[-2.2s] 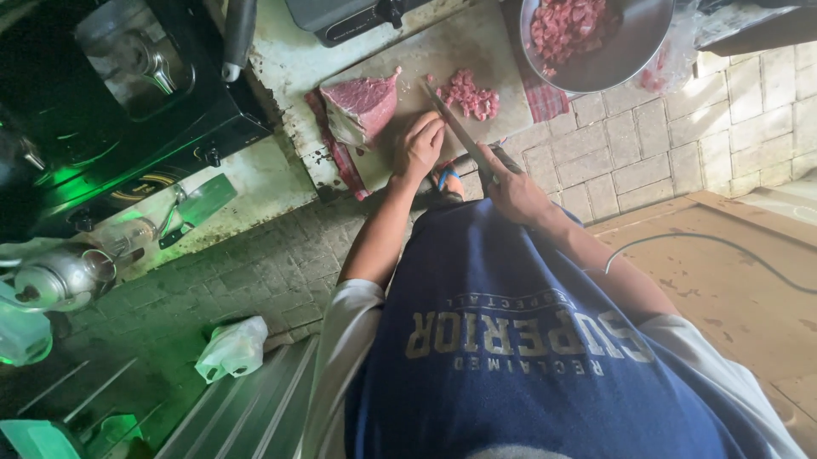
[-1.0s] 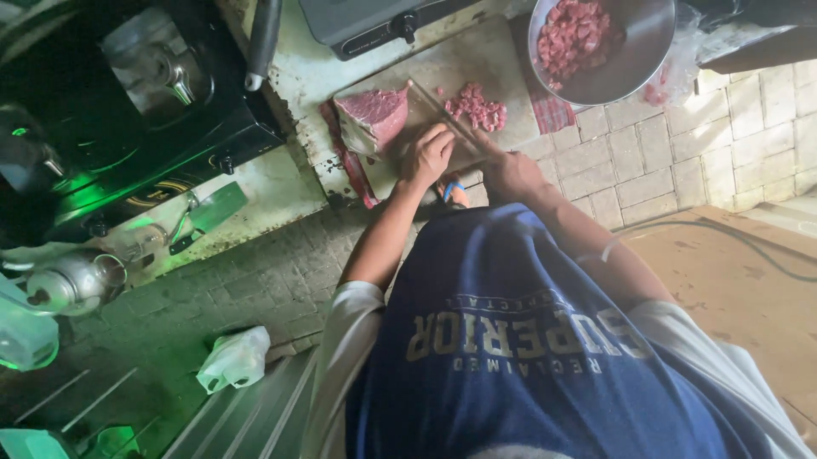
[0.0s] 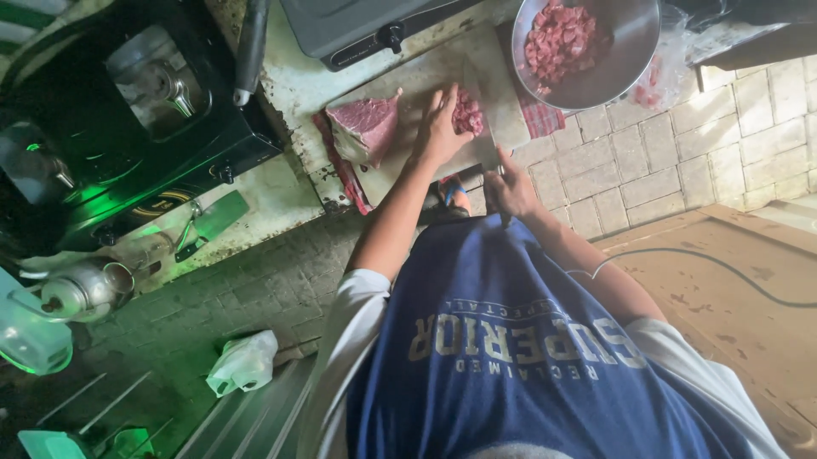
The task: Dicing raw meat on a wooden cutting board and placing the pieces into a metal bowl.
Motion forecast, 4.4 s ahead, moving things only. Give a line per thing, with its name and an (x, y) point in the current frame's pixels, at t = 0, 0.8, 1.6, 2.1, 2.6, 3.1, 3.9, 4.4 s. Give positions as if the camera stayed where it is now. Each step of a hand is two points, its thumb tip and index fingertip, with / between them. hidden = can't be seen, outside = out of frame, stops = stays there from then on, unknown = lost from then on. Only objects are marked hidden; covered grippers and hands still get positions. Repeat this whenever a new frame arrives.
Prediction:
large kitchen knife: (484, 135) (490, 142) (673, 72) (661, 54) (640, 67) (640, 68) (620, 82) (667, 58)
handful of diced meat: (467, 115) (450, 102) (596, 51) hidden hidden hidden hidden hidden
left hand: (472, 135)/(453, 83) (472, 106)/(455, 90) (605, 25)/(613, 19) (491, 103)/(486, 91) (501, 132)/(502, 128) (471, 149)/(471, 152) (452, 132)/(451, 123) (546, 73)/(545, 57)
right hand: (490, 170)/(492, 140) (500, 192)/(504, 157) (664, 140)/(681, 90) (664, 123)/(674, 75) (652, 131)/(655, 85) (654, 138)/(660, 92) (639, 147)/(639, 102) (675, 124)/(676, 82)

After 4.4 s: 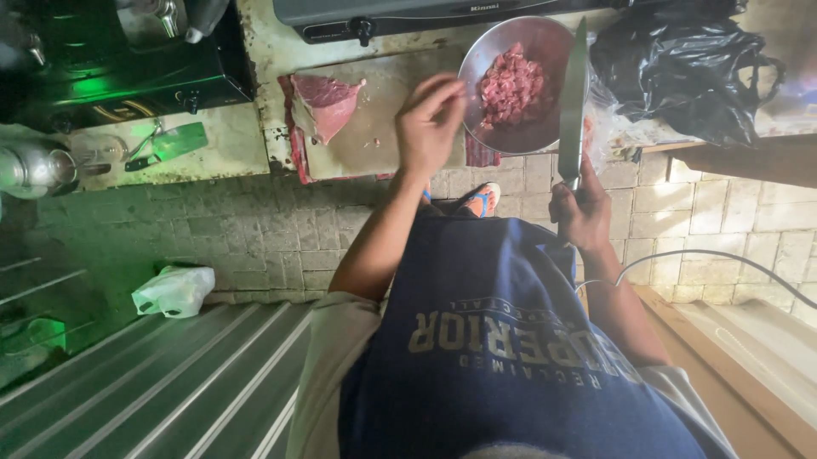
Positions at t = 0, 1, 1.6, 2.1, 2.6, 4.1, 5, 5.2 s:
large kitchen knife: (572, 124) (567, 119) (582, 135) (604, 128) (587, 110) (408, 151) (380, 146) (381, 150)
large chunk of raw meat: (324, 105) (324, 105) (324, 105) (324, 105) (324, 105) (353, 99) (366, 128) (365, 127)
left hand: (463, 99)/(464, 84) (402, 146)/(403, 133) (438, 103)/(439, 92) (523, 100)/(528, 98) (512, 223)/(494, 231) (367, 122)/(329, 88) (374, 150)/(350, 110) (373, 159)/(369, 141)
right hand: (561, 183)/(577, 148) (555, 185)/(571, 141) (569, 204)/(585, 170) (581, 195)/(601, 156) (568, 179)/(583, 138) (399, 199)/(412, 171) (399, 193)/(393, 165) (398, 198)/(396, 167)

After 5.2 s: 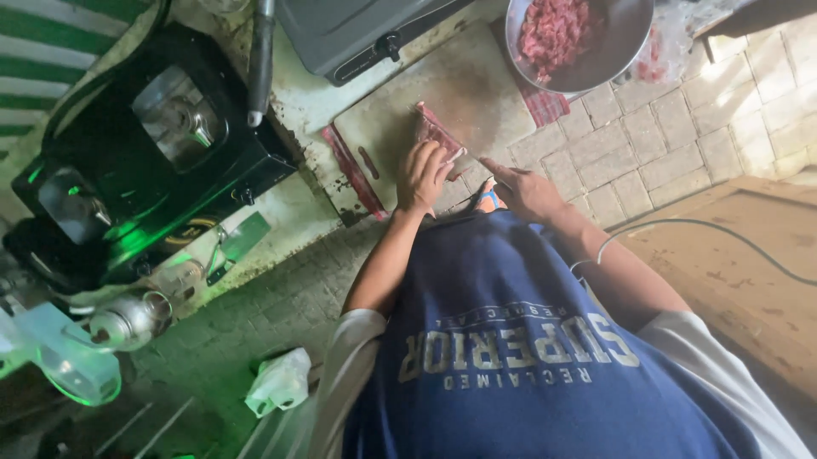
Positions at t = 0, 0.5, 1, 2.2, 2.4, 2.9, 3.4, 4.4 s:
large kitchen knife: (462, 150) (468, 153) (471, 169) (443, 133) (460, 149) (462, 153) (449, 137) (440, 121)
left hand: (455, 164)/(446, 148) (441, 159)/(447, 147) (432, 162)/(443, 152) (438, 157)/(443, 145) (441, 155)/(445, 140) (440, 156)/(448, 143) (442, 153)/(445, 138) (452, 149)/(455, 138)
right hand: (500, 188)/(484, 159) (497, 201)/(488, 166) (504, 215)/(486, 181) (472, 174)/(451, 139) (489, 195)/(473, 164) (495, 197)/(478, 168) (476, 175)/(457, 144) (470, 161)/(456, 131)

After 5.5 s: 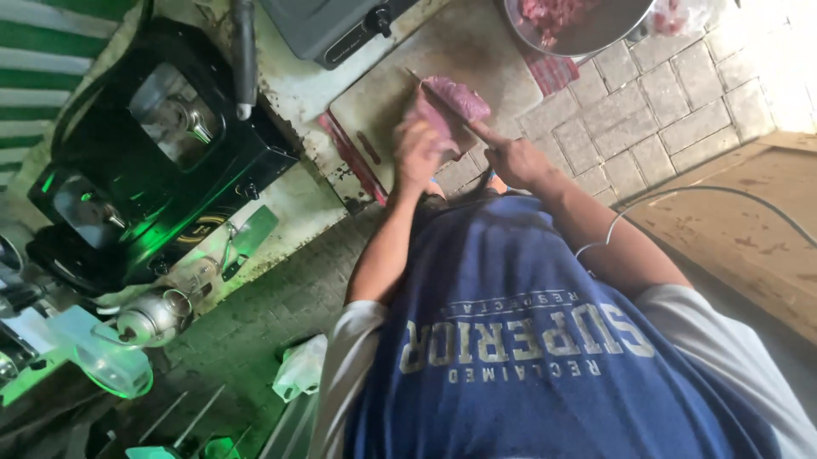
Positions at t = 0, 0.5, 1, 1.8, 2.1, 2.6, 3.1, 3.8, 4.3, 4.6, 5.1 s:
large kitchen knife: (457, 113) (451, 127) (508, 128) (544, 112) (540, 119) (526, 111) (514, 104) (520, 87) (505, 104) stops
large chunk of raw meat: (431, 124) (379, 131) (360, 120) stops
slice of raw meat: (460, 98) (460, 98) (459, 101) (453, 68) (461, 71) (459, 68) (477, 72) (435, 74) (433, 83) (434, 76) (398, 31)
left hand: (441, 138)/(436, 134) (354, 144)/(346, 128) (433, 104)/(435, 85) (423, 91)/(412, 86) (450, 84)/(431, 66) (466, 106)/(467, 84) (469, 49)/(467, 48) (454, 73)/(434, 66) (443, 112)/(435, 92) (433, 92)/(435, 88) (404, 33)/(401, 15)
right hand: (490, 153)/(472, 121) (490, 176)/(472, 141) (526, 185)/(528, 144) (572, 176)/(570, 133) (573, 174)/(568, 132) (547, 175)/(549, 131) (528, 173)/(535, 129) (544, 152)/(544, 107) (525, 166)/(527, 121) (516, 165)/(518, 119) (524, 160)/(525, 116)

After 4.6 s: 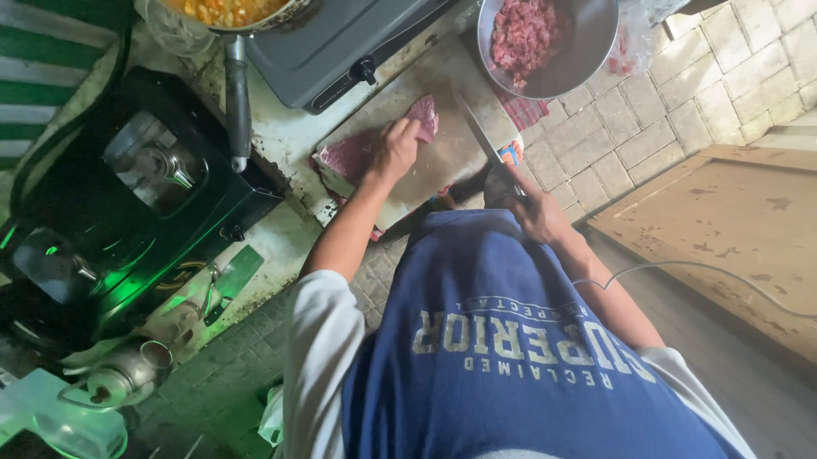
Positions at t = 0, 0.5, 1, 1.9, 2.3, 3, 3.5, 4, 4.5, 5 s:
large kitchen knife: (484, 143) (489, 141) (497, 134) (480, 120) (466, 139) (443, 115) (440, 116) (450, 124) (462, 132) (460, 142)
slice of raw meat: (420, 120) (389, 85) (424, 116) (424, 116) (426, 116) (426, 109) (424, 112) stops
left hand: (419, 134)/(421, 130) (395, 86)/(391, 71) (472, 174)/(473, 154) (466, 154)/(464, 121) (441, 130)/(438, 118) (440, 129)/(435, 116) (439, 128)/(434, 116) (442, 133)/(434, 122) (444, 139)/(438, 124) (440, 136)/(437, 128)
right hand: (505, 201)/(504, 160) (512, 196)/(510, 156) (517, 194)/(518, 151) (506, 178)/(501, 141) (500, 181)/(486, 153) (476, 152)/(457, 122) (472, 157)/(456, 128) (477, 167)/(459, 129) (490, 174)/(475, 139) (488, 178)/(471, 150)

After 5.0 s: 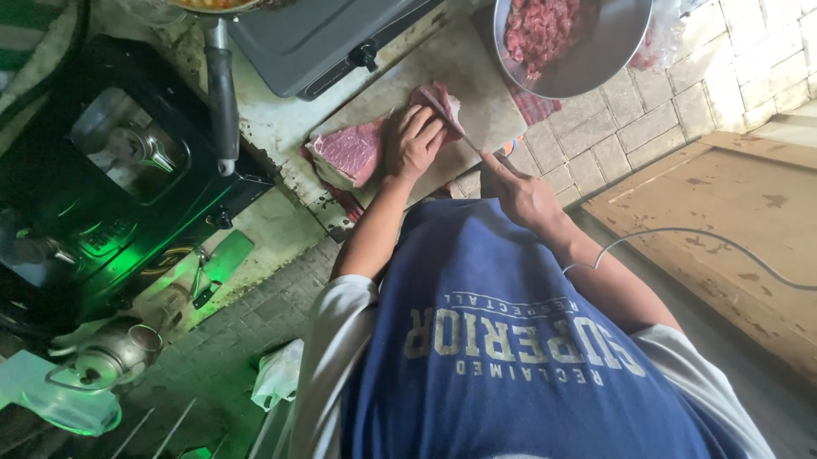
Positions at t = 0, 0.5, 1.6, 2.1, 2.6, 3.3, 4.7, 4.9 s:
large kitchen knife: (467, 140) (466, 140) (459, 141) (460, 142) (456, 142) (454, 145) (452, 158) (432, 136)
left hand: (445, 128)/(442, 120) (447, 126)/(444, 115) (440, 134)/(437, 128) (442, 133)/(438, 123) (442, 141)/(438, 128) (440, 143)/(435, 133) (435, 149)/(433, 141) (436, 151)/(431, 141)
right hand: (496, 180)/(479, 150) (491, 178)/(476, 142) (493, 187)/(476, 154) (501, 192)/(485, 156) (492, 189)/(476, 157) (491, 188)/(472, 153) (480, 199)/(466, 163) (472, 182)/(447, 143)

